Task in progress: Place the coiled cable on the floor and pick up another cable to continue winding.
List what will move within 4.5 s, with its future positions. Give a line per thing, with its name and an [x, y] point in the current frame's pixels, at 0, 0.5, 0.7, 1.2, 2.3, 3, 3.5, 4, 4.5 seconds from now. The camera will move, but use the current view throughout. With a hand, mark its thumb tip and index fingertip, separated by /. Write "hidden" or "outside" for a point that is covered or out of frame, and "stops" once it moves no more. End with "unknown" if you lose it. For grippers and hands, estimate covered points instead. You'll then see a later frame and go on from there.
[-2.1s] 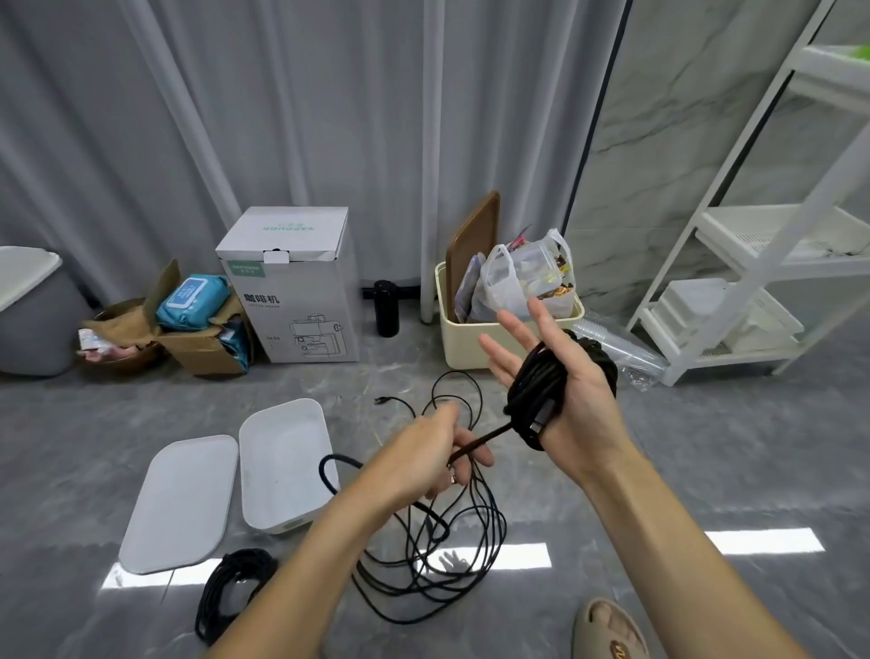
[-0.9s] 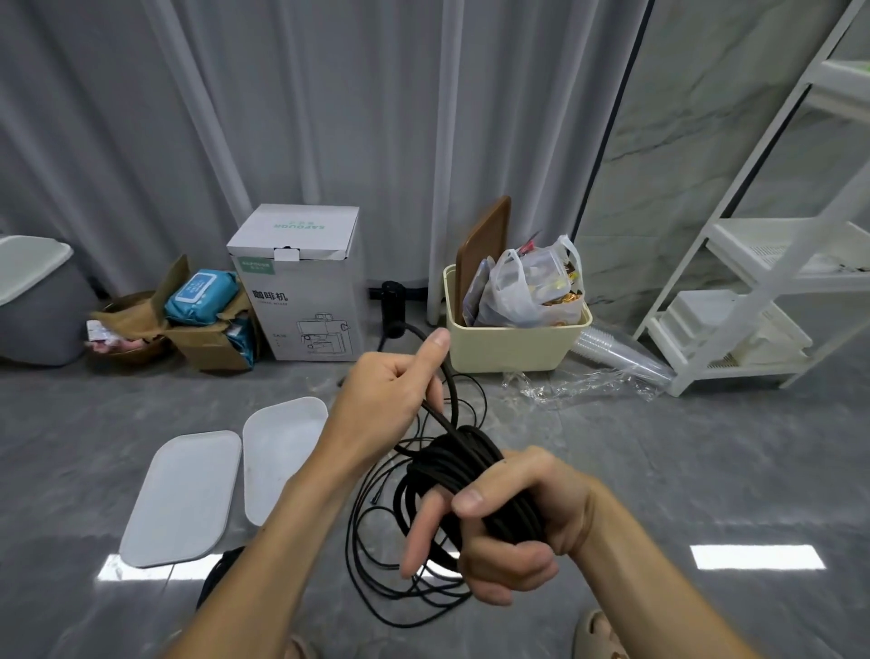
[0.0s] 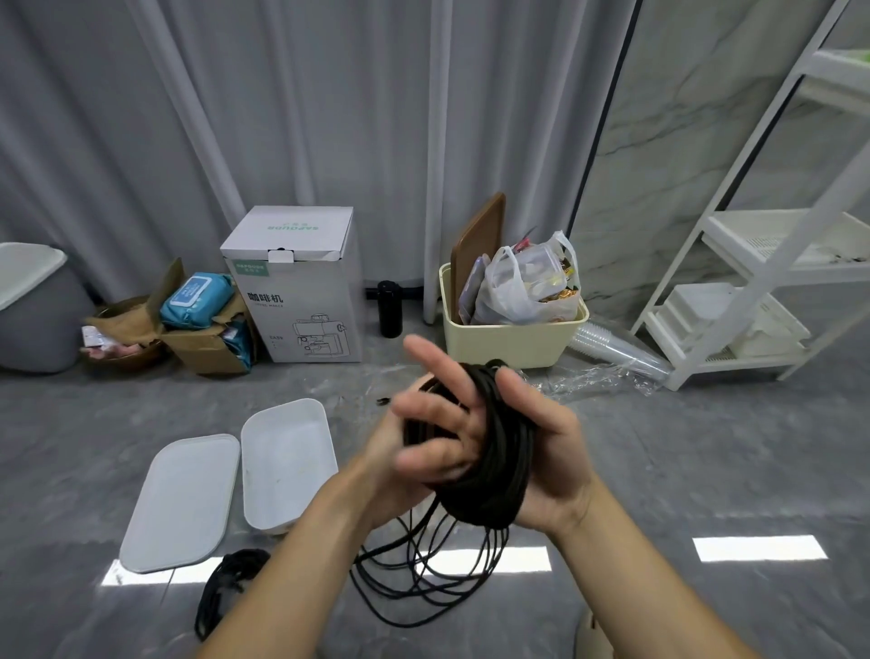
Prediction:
thick black coiled cable: [476, 442] [524, 398] [553, 409] [485, 515] [518, 451] [476, 494] [489, 489] [489, 488] [470, 550]
right hand: [467, 374]/[390, 355] [520, 330]/[499, 307] [503, 352]/[511, 329] [429, 459]/[395, 533] [509, 407]/[456, 380] [433, 457]/[423, 491] [496, 388]/[468, 464] [465, 393]/[477, 482] [417, 458]/[422, 562]

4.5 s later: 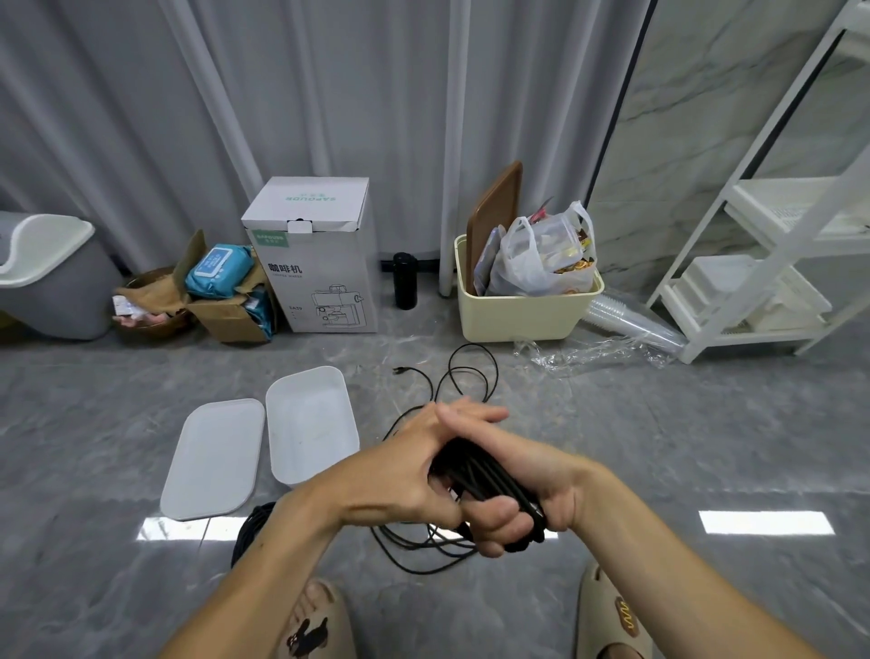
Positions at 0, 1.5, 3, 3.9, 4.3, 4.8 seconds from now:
thick black coiled cable: [487, 489] [462, 435] [462, 438] [494, 407] [488, 400] [482, 409]
left hand: [460, 515]/[507, 404] [448, 413]/[452, 401] [439, 447]/[460, 419] [484, 424]/[478, 410] [485, 407]/[486, 409] [474, 398]/[471, 420]
right hand: [440, 405]/[443, 499] [459, 431]/[456, 427] [462, 429]/[471, 400] [499, 411]/[502, 406] [489, 402]/[494, 407] [485, 407]/[483, 399]

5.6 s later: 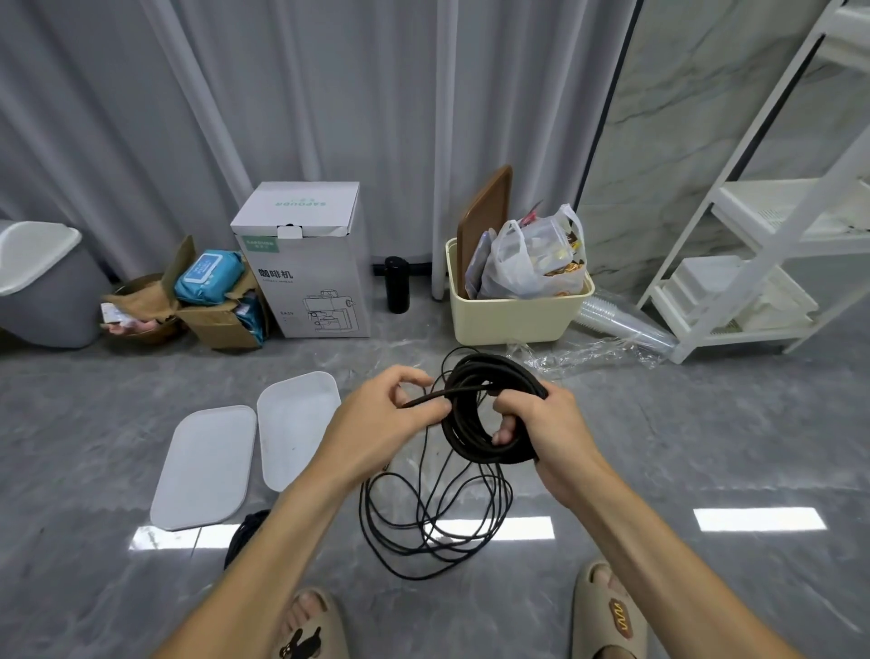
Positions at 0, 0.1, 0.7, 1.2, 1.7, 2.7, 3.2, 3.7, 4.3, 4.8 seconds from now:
thick black coiled cable: [492, 408] [489, 404] [458, 423] [465, 438] [465, 410] [466, 407] [458, 412] [466, 410] [479, 407] [475, 407]
left hand: [455, 399]/[438, 386] [456, 392]/[436, 363] [442, 382]/[452, 406] [443, 389]/[462, 399] [410, 363]/[458, 391] [440, 425]/[434, 351] [430, 420]/[439, 374] [444, 429]/[435, 366] [468, 412]/[445, 370] [463, 410]/[470, 443]
right hand: [498, 410]/[496, 402] [490, 404]/[493, 399] [451, 418]/[451, 404] [445, 424]/[451, 423] [461, 379]/[455, 391] [449, 409]/[453, 400] [450, 421]/[459, 410] [461, 414]/[474, 409] [481, 418]/[492, 415] [479, 417]/[476, 404]

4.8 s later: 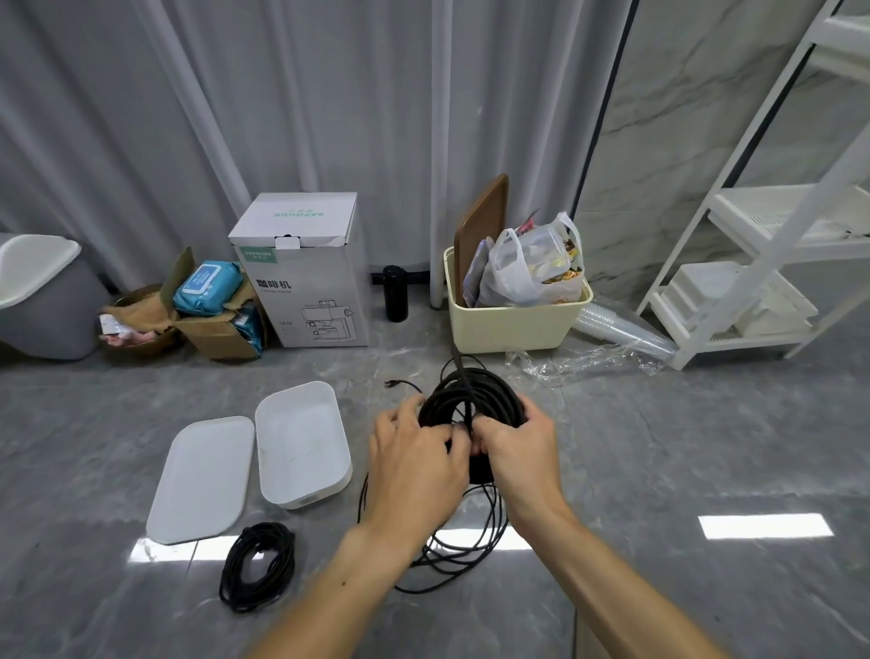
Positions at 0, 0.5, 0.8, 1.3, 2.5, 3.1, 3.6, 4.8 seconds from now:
thick black coiled cable: [472, 419] [504, 413] [506, 423] [497, 404] [456, 479] [446, 486] [450, 449] [441, 444]
left hand: [460, 422]/[467, 455] [467, 423]/[476, 446] [465, 423]/[451, 462] [450, 416]/[438, 437] [425, 374]/[446, 395] [438, 377]/[426, 419] [439, 431]/[452, 389] [424, 426]/[442, 391]
right hand: [476, 428]/[473, 415] [508, 418]/[511, 406] [513, 427]/[524, 413] [489, 398]/[508, 396] [450, 376]/[435, 426] [420, 429]/[433, 464] [465, 392]/[441, 425] [494, 384]/[467, 396]

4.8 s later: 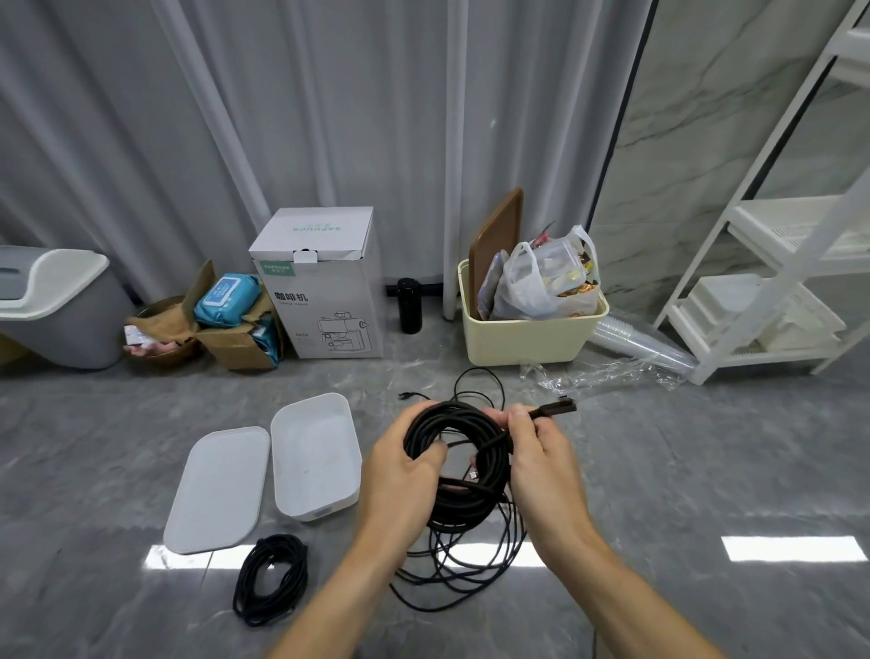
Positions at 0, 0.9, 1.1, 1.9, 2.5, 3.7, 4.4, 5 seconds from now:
thick black coiled cable: [458, 462] [457, 507] [452, 515] [476, 446] [486, 435] [503, 442] [484, 443] [497, 439]
left hand: [441, 443]/[459, 408] [474, 426]/[472, 404] [479, 427]/[483, 419] [441, 425]/[443, 417] [463, 432]/[428, 462] [485, 444]/[483, 417] [451, 461]/[456, 467] [457, 451]/[467, 429]
right hand: [512, 401]/[484, 413] [455, 435]/[429, 424] [433, 464]/[418, 444] [472, 431]/[473, 415] [485, 415]/[493, 395] [501, 430]/[523, 406] [473, 442]/[500, 402] [483, 427]/[520, 406]

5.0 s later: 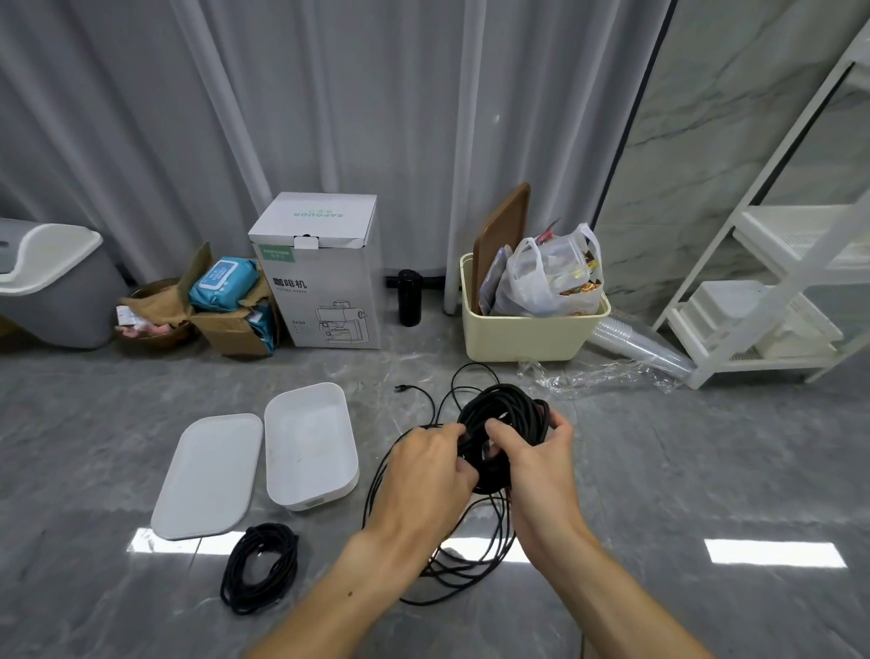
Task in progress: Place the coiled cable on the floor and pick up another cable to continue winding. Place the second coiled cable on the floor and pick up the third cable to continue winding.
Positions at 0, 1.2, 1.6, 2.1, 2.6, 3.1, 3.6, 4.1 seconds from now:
thick black coiled cable: [500, 435] [455, 455] [453, 473] [473, 461] [468, 460] [414, 433] [351, 464] [324, 526]
left hand: [459, 446]/[470, 424] [427, 372]/[457, 393] [469, 395]/[464, 407] [499, 505]/[495, 390] [492, 507]/[484, 404] [443, 466]/[431, 381] [379, 486]/[358, 423] [356, 539]/[335, 491]
right hand: [486, 423]/[524, 403] [454, 444]/[464, 416] [448, 452]/[454, 435] [461, 448]/[470, 421] [449, 456]/[458, 429] [411, 432]/[405, 413] [369, 418]/[397, 402] [367, 462]/[389, 443]

